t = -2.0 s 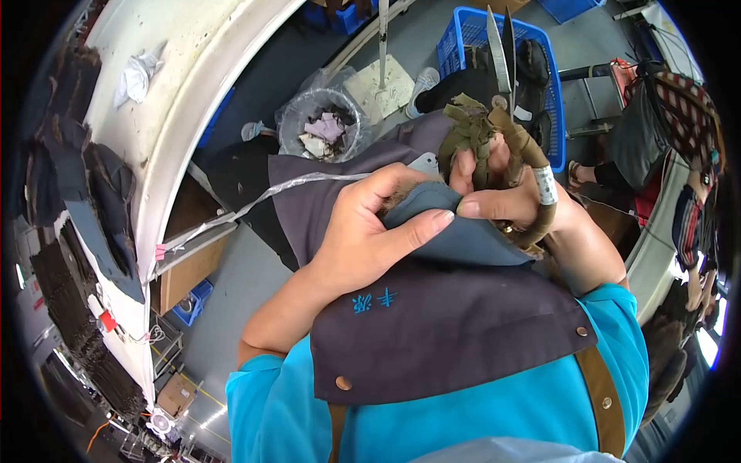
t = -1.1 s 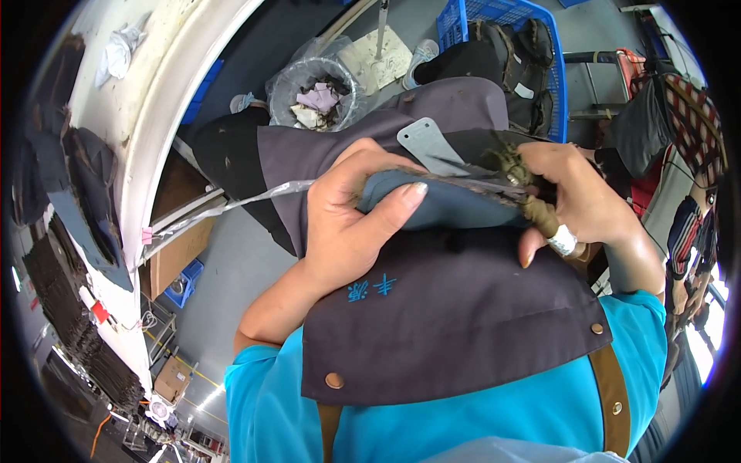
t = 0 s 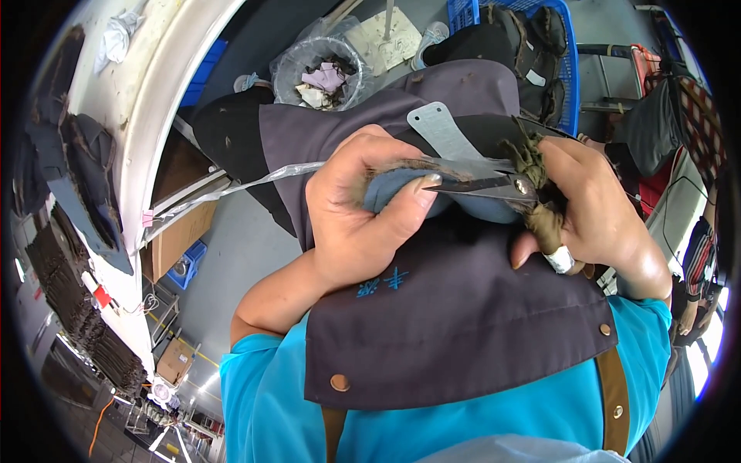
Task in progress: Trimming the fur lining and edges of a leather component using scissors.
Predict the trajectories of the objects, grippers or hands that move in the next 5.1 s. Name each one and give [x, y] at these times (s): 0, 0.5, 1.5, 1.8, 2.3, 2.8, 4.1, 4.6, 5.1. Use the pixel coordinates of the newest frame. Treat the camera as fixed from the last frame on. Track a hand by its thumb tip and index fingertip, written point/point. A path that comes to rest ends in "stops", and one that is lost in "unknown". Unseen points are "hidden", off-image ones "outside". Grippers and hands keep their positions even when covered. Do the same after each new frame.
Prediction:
fur-lined blue-grey leather piece: [457, 191] [459, 192] [458, 194] [459, 193] [461, 198] [461, 200] [468, 202] [472, 180] [484, 183]
left hand: [429, 182]/[420, 159] [436, 188]/[426, 164] [434, 192]/[426, 165] [436, 192]/[428, 161] [444, 221]/[442, 180] [445, 209]/[444, 181] [441, 200]/[448, 174] [464, 158]/[452, 140] [470, 167]/[462, 152]
right hand: [533, 209]/[551, 176] [537, 221]/[554, 180] [534, 218]/[551, 192] [538, 208]/[556, 186] [525, 217]/[550, 182] [533, 219]/[558, 194] [538, 215]/[556, 193] [517, 218]/[529, 194] [530, 201]/[533, 180]

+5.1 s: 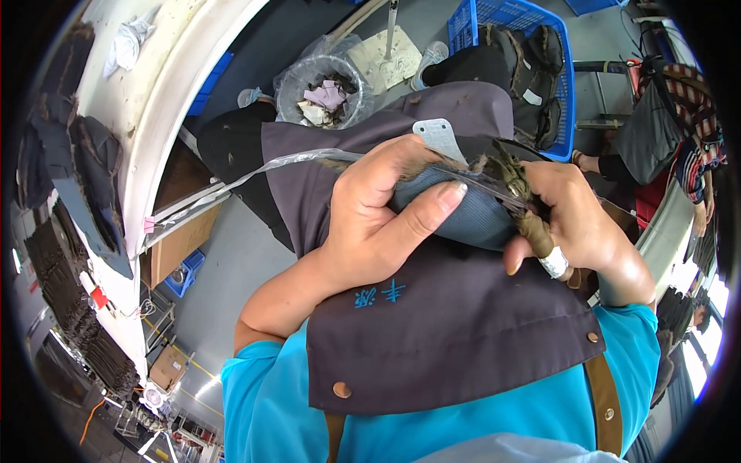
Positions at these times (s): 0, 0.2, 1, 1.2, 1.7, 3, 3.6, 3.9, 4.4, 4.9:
scissors with cloth-wrapped handles: [513, 197] [524, 197] [522, 193] [521, 194] [526, 196] [540, 189] [539, 191] [541, 192] [548, 193] [547, 195]
fur-lined blue-grey leather piece: [467, 206] [470, 211] [468, 212] [468, 219] [460, 217] [465, 225] [466, 231] [468, 232] [470, 231] [475, 237]
left hand: [454, 191]/[448, 177] [458, 196]/[452, 179] [458, 201]/[454, 177] [457, 210]/[451, 189] [433, 203]/[440, 192] [447, 216]/[450, 201] [448, 229]/[453, 207] [450, 227]/[450, 207] [450, 225]/[450, 208] [455, 228]/[460, 202]
right hand: [516, 221]/[519, 201] [531, 216]/[535, 201] [531, 214]/[542, 196] [533, 215]/[543, 197] [538, 222]/[550, 201] [550, 216]/[576, 175] [547, 231]/[579, 171] [554, 213]/[583, 173] [559, 209]/[595, 172] [561, 212]/[592, 164]

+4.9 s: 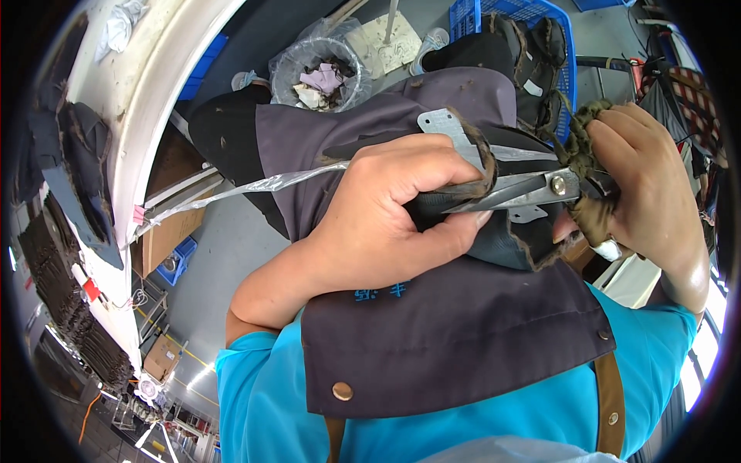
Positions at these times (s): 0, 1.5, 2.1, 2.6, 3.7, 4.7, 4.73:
scissors with cloth-wrapped handles: [559, 185] [550, 189] [569, 144] [528, 109] [549, 122] [548, 184] [548, 183]
fur-lined blue-grey leather piece: [489, 226] [493, 228] [483, 214] [470, 197] [477, 204] stops
left hand: [467, 215]/[474, 188] [470, 219]/[472, 198] [451, 205]/[451, 191] [457, 173]/[444, 158] [456, 206]/[450, 170] [461, 226]/[453, 180] [461, 225]/[453, 181]
right hand: [572, 204]/[607, 157] [570, 211]/[607, 158] [559, 230]/[573, 156] [473, 215]/[475, 161] [473, 228]/[483, 172] [538, 226]/[576, 170] [538, 225]/[576, 170]

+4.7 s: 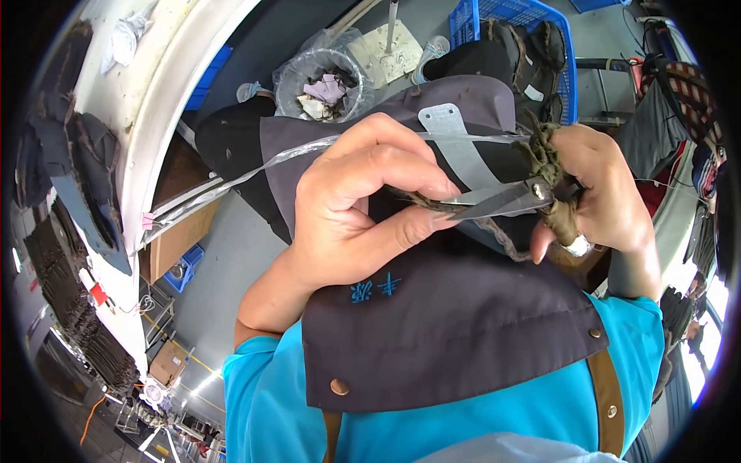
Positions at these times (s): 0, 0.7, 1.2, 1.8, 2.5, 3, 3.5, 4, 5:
scissors with cloth-wrapped handles: [540, 191] [538, 194] [537, 194] [582, 137] [615, 88] [620, 104] [680, 145] [651, 28] [519, 125]
fur-lined blue-grey leather piece: [465, 214] [467, 215] [466, 218] [482, 198] [548, 114] [539, 134] [554, 144] [449, 180] [471, 206]
left hand: [447, 235]/[438, 193] [446, 229]/[435, 193] [444, 227]/[434, 193] [454, 183]/[437, 131] outside [467, 227]/[462, 190] [440, 64]/[434, 39] [455, 215]/[457, 176] [462, 223]/[464, 179]
right hand: [531, 232]/[567, 176] [537, 212]/[572, 173] [533, 215]/[567, 174] [536, 257]/[528, 176] [591, 125]/[575, 83] [597, 156]/[578, 87] [630, 160]/[606, 122] [641, 28]/[618, 21] [520, 206]/[484, 137]

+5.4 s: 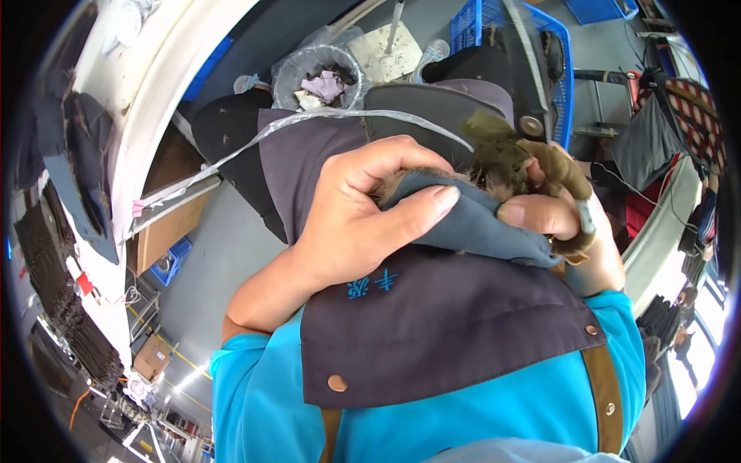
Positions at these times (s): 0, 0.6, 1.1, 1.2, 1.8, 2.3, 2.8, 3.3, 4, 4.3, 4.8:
scissors with cloth-wrapped handles: [530, 130] [549, 198] [539, 205] [535, 204] [528, 200] [528, 198] [528, 202] [528, 204] [527, 205] [534, 174] [526, 168]
fur-lined blue-grey leather piece: [465, 211] [455, 194] [451, 199] [450, 198] [452, 196] [457, 194] [460, 196] [462, 201] [466, 190] [493, 162] [491, 167]
left hand: [448, 197]/[448, 182] [433, 197]/[437, 173] [432, 205]/[432, 185] [433, 206]/[432, 185] [431, 200]/[433, 174] [435, 197]/[437, 175] [439, 212]/[446, 189] [441, 219]/[451, 193] [452, 196]/[448, 167] [479, 142]/[483, 120] [468, 141]/[468, 113]
right hand: [513, 212]/[479, 149] [556, 231]/[557, 200] [536, 277]/[548, 187] [535, 277]/[545, 186] [521, 261]/[532, 191] [531, 223]/[543, 195] [523, 256]/[537, 184] [531, 227]/[553, 197] [518, 239]/[513, 212] [520, 209]/[517, 187] [523, 189]/[526, 165]

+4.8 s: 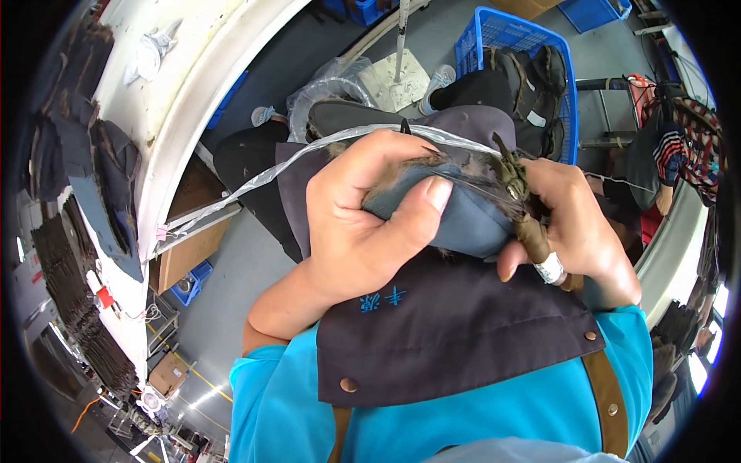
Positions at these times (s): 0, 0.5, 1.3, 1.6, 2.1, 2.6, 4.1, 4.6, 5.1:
scissors with cloth-wrapped handles: [512, 197] [510, 198] [511, 194] [520, 187] [526, 194] [525, 202] [530, 201] [537, 186] [529, 191]
fur-lined blue-grey leather piece: [461, 206] [460, 208] [462, 211] [460, 216] [465, 223] [468, 231] [473, 211] [472, 218] [472, 226]
left hand: [440, 186]/[440, 161] [440, 182]/[439, 157] [443, 190]/[443, 160] [449, 192]/[457, 169] [449, 205]/[453, 179] [456, 212]/[458, 191] [464, 188]/[459, 176] [466, 186]/[463, 165] [461, 196]/[460, 171]
right hand: [510, 217]/[512, 194] [508, 220]/[508, 213] [517, 213]/[510, 195] [525, 209]/[524, 191] [539, 215]/[548, 186] [539, 227]/[549, 200] [524, 273]/[516, 223] [537, 210]/[549, 189] [537, 216]/[551, 189]

